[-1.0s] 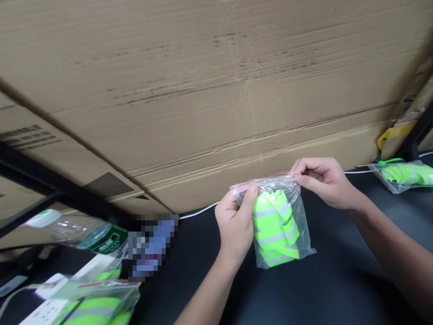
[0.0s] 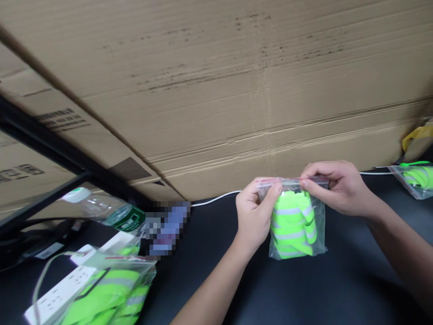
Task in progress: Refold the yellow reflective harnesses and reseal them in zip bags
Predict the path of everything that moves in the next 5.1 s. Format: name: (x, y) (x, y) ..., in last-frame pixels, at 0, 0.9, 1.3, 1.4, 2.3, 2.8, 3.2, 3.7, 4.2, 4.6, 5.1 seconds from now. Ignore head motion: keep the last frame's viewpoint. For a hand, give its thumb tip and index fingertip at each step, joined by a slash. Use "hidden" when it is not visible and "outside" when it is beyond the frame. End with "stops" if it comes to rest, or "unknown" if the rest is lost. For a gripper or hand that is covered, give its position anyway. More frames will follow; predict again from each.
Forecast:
zip bag with folded yellow harness: (296, 219) (303, 231) (306, 234) (301, 227) (297, 231) (283, 213) (284, 217) (295, 215) (302, 216) (304, 221) (310, 214)
left hand: (281, 184)/(282, 185) (298, 202)/(304, 207) (293, 203)/(305, 211) (291, 202)/(302, 206) (291, 200)/(291, 202) (267, 184)/(268, 185) (274, 189)/(278, 195) (281, 202)/(280, 205) (288, 203)/(289, 205) (296, 206)/(298, 209) (282, 200)/(274, 209)
right hand: (300, 185)/(302, 190) (298, 211)/(311, 214) (297, 207)/(324, 216) (295, 210)/(311, 213) (300, 206)/(305, 211) (304, 191)/(306, 198) (312, 200)/(314, 202) (320, 195)/(325, 201) (307, 199)/(309, 203) (303, 203)/(301, 208) (314, 192)/(315, 197)

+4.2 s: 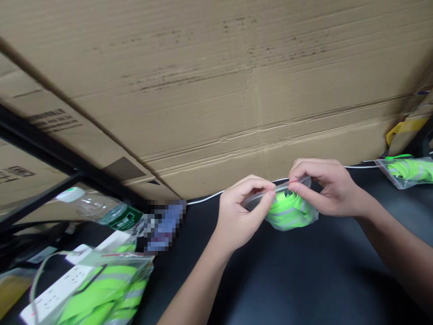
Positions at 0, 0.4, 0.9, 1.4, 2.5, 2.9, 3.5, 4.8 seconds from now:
zip bag with folded yellow harness: (290, 207) (292, 211) (298, 203) (291, 193) (168, 285) stops
clear zip bag: (407, 172) (407, 172) (407, 172) (407, 172) (407, 172) (407, 172) (313, 205) (297, 206)
yellow reflective harness: (411, 170) (411, 170) (411, 170) (411, 170) (411, 170) (411, 170) (313, 203) (296, 203)
left hand: (274, 193)/(275, 195) (281, 195)/(283, 198) (269, 190)/(262, 199) (287, 209)/(262, 192) (197, 278)/(185, 263) (229, 282)/(231, 274) (303, 222)/(300, 233) (314, 235)/(301, 244)
right hand: (290, 188)/(292, 191) (287, 192)/(286, 197) (297, 182)/(298, 186) (299, 170)/(302, 175) (408, 184)/outside (392, 198)/(411, 188) (310, 215)/(315, 208) (317, 210)/(320, 217)

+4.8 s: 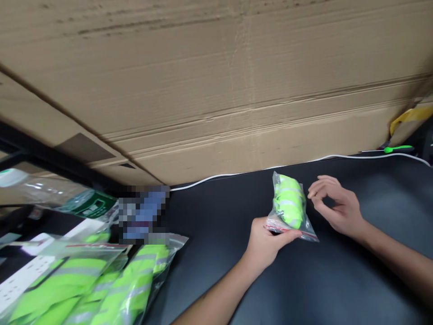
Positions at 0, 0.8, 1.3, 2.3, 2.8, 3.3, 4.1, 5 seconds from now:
clear zip bag: (290, 206) (285, 202) (295, 200) (287, 207) (283, 210) (287, 215) (281, 207) (250, 184)
yellow reflective harness: (289, 201) (285, 198) (291, 200) (289, 207) (289, 210) (294, 214) (300, 208) (299, 203)
left hand: (305, 232)/(290, 239) (305, 230)/(292, 247) (283, 212)/(261, 191) (285, 217)/(276, 200) (293, 218)/(277, 206) (298, 224)/(282, 213) (264, 196)/(257, 213) (235, 179)/(234, 190)
right hand: (310, 204)/(314, 212) (310, 209)/(311, 216) (323, 184)/(321, 188) (309, 216)/(299, 203) (303, 216)/(292, 201) (299, 230)/(294, 209) (304, 207)/(298, 199) (301, 199)/(305, 190)

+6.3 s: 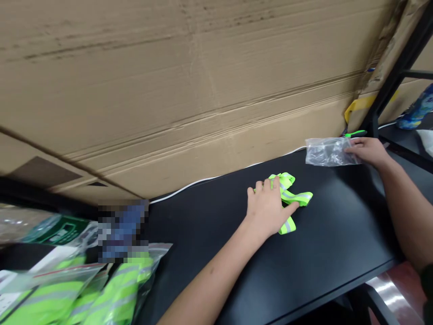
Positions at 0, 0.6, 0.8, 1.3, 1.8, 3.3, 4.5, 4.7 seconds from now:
yellow reflective harness: (287, 198) (275, 199) (276, 195) (262, 192) (259, 181) (268, 215) (271, 225) (271, 228)
left hand: (294, 201)/(277, 178) (299, 253)/(311, 233) (285, 235)/(277, 234) (249, 200)/(249, 194) (254, 193)/(249, 177) (268, 263)/(268, 251) (267, 262)/(267, 228) (276, 267)/(272, 237)
right hand: (344, 150)/(353, 146) (282, 198)/(268, 189) (281, 195)/(271, 185) (276, 203)/(274, 192) (268, 188)/(266, 172) (289, 256)/(284, 238) (296, 245)/(282, 233) (295, 244)/(277, 236)

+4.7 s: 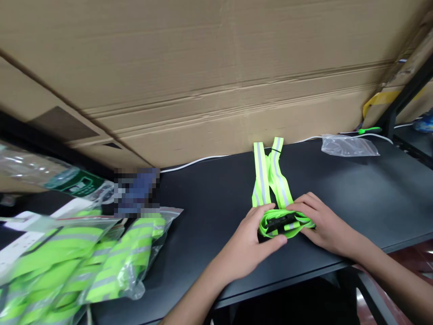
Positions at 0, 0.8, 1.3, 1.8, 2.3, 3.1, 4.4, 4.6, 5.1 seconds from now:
yellow reflective harness: (279, 204) (279, 215) (279, 215) (282, 220) (284, 220) (276, 223) (275, 210) stops
left hand: (281, 237)/(280, 212) (285, 251)/(288, 235) (256, 248)/(239, 210) (268, 266)/(277, 244) (219, 230)/(222, 226) unknown
right hand: (300, 221)/(284, 212) (304, 249)/(304, 206) (313, 236)/(300, 219) (324, 219)/(322, 204) (345, 203)/(344, 199) (335, 250)/(328, 237) (303, 235)/(293, 230) (305, 237)/(296, 232) (307, 245)/(296, 228)

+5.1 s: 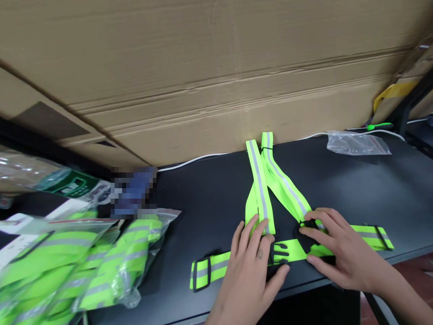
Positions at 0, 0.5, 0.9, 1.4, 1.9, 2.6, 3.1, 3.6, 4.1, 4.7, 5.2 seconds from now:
yellow reflective harness: (279, 217) (278, 231) (289, 235) (280, 230) (276, 234) (275, 226) (272, 218) (272, 216) (272, 215) (278, 228) (279, 227)
left hand: (282, 262)/(278, 243) (284, 279)/(273, 266) (221, 262)/(235, 259) (173, 275)/(175, 271) (168, 289)/(177, 281) (277, 275)/(280, 248) (273, 265)/(276, 250) (274, 265)/(277, 250) (282, 276)/(281, 223) (285, 300)/(292, 256) (302, 287)/(292, 250)
right hand: (312, 252)/(301, 234) (313, 264)/(302, 243) (334, 233)/(323, 212) (365, 212)/(359, 208) (364, 224)/(359, 201) (306, 258)/(288, 232) (298, 264)/(282, 247) (295, 260)/(279, 245) (290, 274)/(267, 229) (362, 249)/(376, 237) (352, 231)/(367, 216)

